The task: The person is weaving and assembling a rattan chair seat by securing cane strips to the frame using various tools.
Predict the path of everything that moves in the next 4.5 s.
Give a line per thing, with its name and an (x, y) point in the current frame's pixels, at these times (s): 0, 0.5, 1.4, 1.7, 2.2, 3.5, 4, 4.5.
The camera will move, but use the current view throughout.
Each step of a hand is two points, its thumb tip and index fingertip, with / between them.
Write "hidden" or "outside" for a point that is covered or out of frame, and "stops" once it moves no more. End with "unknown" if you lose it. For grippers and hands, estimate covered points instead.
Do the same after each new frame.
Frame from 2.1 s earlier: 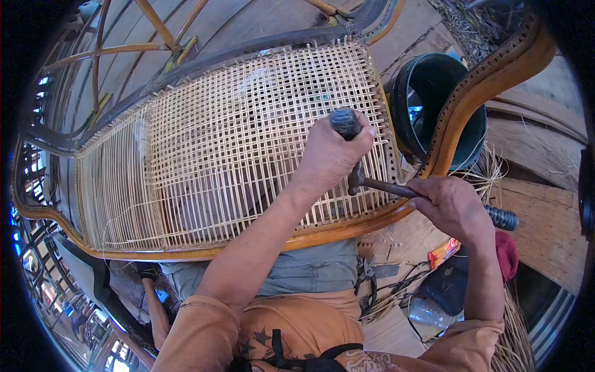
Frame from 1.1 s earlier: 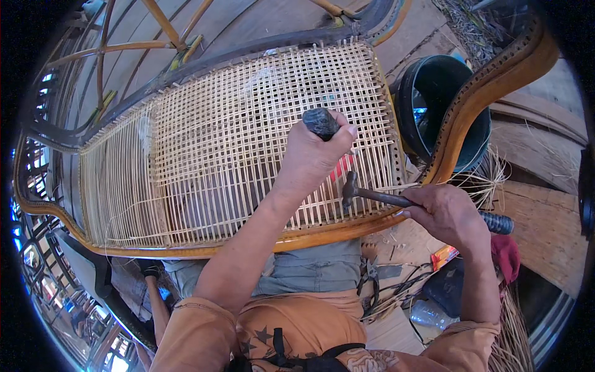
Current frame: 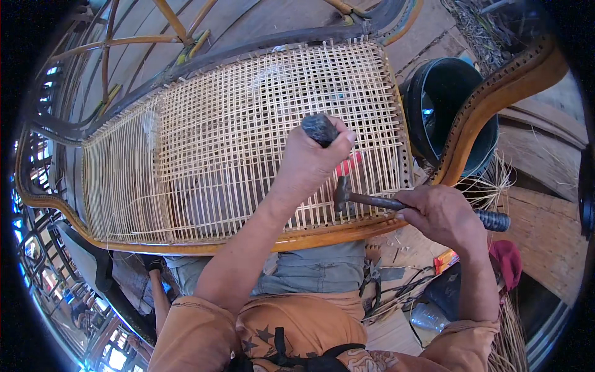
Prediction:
hammer with black wrapped handle: (400, 205) (404, 210) (397, 211) (356, 234) (361, 220) (368, 212) (372, 211) (381, 203)
knife with black wrapped handle: (324, 136) (312, 127) (329, 108) (343, 103) (370, 94) (394, 87) (393, 75) (400, 81)
left hand: (351, 133)/(347, 137) (345, 128)/(340, 128) (356, 113)/(347, 115) (363, 115)/(352, 111) (388, 108)/(370, 101) (405, 99)/(389, 87) (406, 89)/(390, 76) (412, 93)/(394, 78)
right hand: (404, 213)/(404, 202) (409, 217)/(410, 206) (399, 226)/(402, 208) (348, 246)/(352, 227) (345, 200)/(343, 190) (360, 192)/(354, 175) (360, 194)/(355, 177) (369, 180)/(362, 160)

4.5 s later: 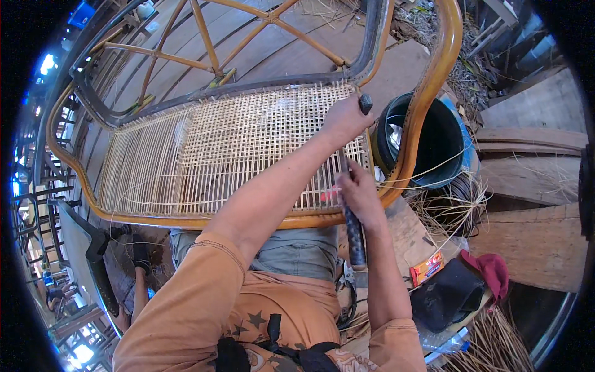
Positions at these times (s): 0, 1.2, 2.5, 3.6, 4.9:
hammer with black wrapped handle: (349, 197) (352, 195) (381, 273) (379, 277) (364, 301)
knife with black wrapped handle: (363, 107) (349, 95) (282, 170) (364, 258) (356, 262)
left hand: (371, 114)/(360, 106) (364, 105)/(354, 105) (307, 167)/(301, 170) (352, 276)/(362, 270) (247, 234)/(260, 232)
right hand: (338, 176)/(334, 164) (343, 181)/(348, 169) (384, 258)/(388, 251) (374, 279)/(388, 270) (375, 257)/(376, 257)

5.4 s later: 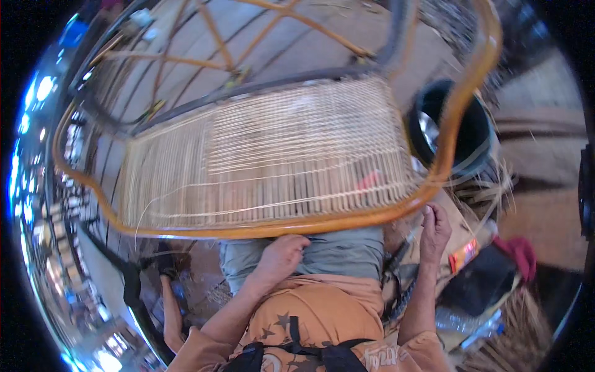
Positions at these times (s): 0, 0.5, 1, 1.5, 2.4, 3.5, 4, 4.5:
small rattan peg: hidden hidden hidden (241, 101) (235, 57) (411, 145) (407, 148) (403, 144)
left hand: (297, 247)/(303, 240) (264, 239)/(273, 231) (273, 241)/(284, 233) (279, 244)/(286, 240) (283, 242)/(286, 237) (261, 231)/(271, 226) (263, 233)/(272, 227) (270, 237)/(278, 235)
right hand: (427, 208)/(426, 205) (308, 81)/(309, 79) (247, 100)/(249, 98) (249, 105)/(248, 103) (236, 54)/(239, 53) (413, 143)/(413, 142) (411, 149)/(411, 148) (407, 145)/(407, 146)

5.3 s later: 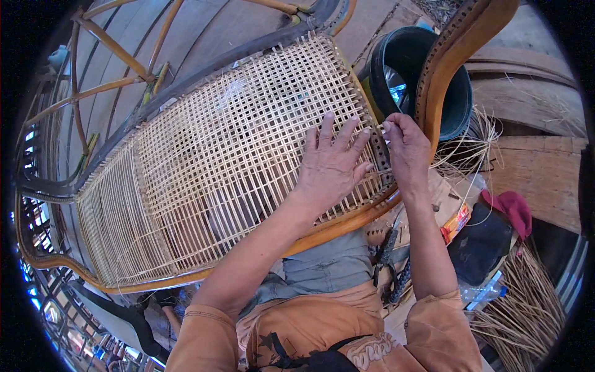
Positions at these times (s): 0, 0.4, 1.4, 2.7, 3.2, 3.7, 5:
knife with black wrapped handle: (388, 242) (388, 242) (388, 242) (404, 200) (410, 242) (371, 289) (371, 289)
long loose cane strip: (232, 200) (232, 200) (232, 200) (232, 200) (232, 200) (232, 200) (153, 230)
left hand: (368, 166)/(365, 133) (368, 164)/(368, 129) (274, 231)/(261, 208) (264, 240)/(253, 228) (264, 241)/(253, 229) (268, 243)/(259, 231) (154, 227)/(152, 223)
right hand: (389, 124)/(388, 121) (386, 121)/(386, 117) (377, 118)/(374, 116) (405, 206)/(414, 187) (409, 244)/(417, 228) (381, 90)/(390, 109) (398, 250)/(407, 246)

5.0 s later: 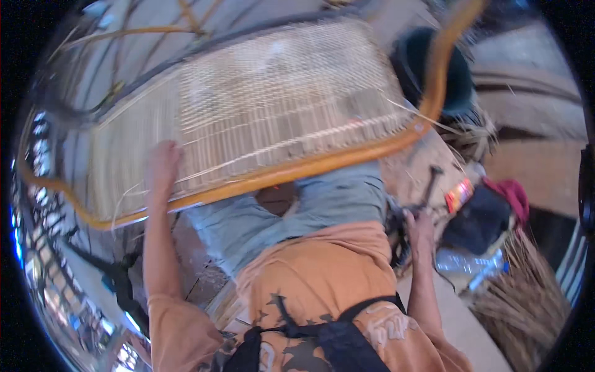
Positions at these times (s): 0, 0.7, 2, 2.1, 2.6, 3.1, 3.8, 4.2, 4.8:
knife with black wrapped handle: (398, 216) (383, 125) (410, 134) (404, 124) (369, 115) (359, 110) (371, 109) (377, 112) (376, 113)
long loose cane strip: (178, 151) (194, 140) (197, 136) stops
left hand: (182, 146)/(180, 145) (194, 136)/(188, 147) (300, 82)/(285, 64) (303, 82)/(286, 65) (334, 100)/(334, 94) (334, 103)/(334, 99) (344, 99)/(345, 97) (351, 99)/(352, 96) (319, 102)/(318, 98)
right hand: (410, 214)/(418, 216) (395, 134)/(393, 124) (409, 136)/(403, 137) (406, 128)/(400, 125) (370, 122)/(378, 123) (362, 116)/(370, 118) (373, 116)/(381, 116) stops

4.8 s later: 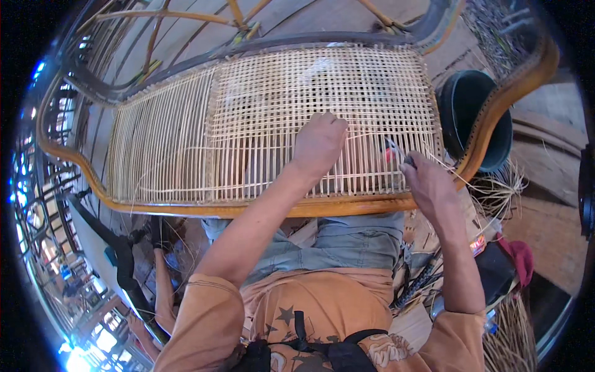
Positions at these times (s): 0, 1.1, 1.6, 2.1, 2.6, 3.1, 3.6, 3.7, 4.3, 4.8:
knife with black wrapped handle: (404, 157) (373, 152) (383, 152) (384, 150) (399, 156) (412, 159) (356, 134) (353, 142) (349, 134) (364, 163)
left hand: (347, 133)/(346, 129) (342, 134)/(342, 131) (349, 131)/(349, 130) (355, 133)/(355, 129) (364, 136)/(366, 133) (320, 148)/(323, 137) (321, 185)/(310, 155) (323, 185)/(309, 153) (321, 172)/(306, 145) (319, 143)/(322, 138)
right hand: (403, 163)/(410, 163) (376, 159)/(385, 158) (381, 159)/(390, 160) (385, 156)/(393, 156) (398, 163)/(405, 161) (411, 172)/(426, 168) (368, 143)/(370, 141) (362, 143)/(365, 139) (357, 127)/(364, 129) (367, 170)/(370, 165)

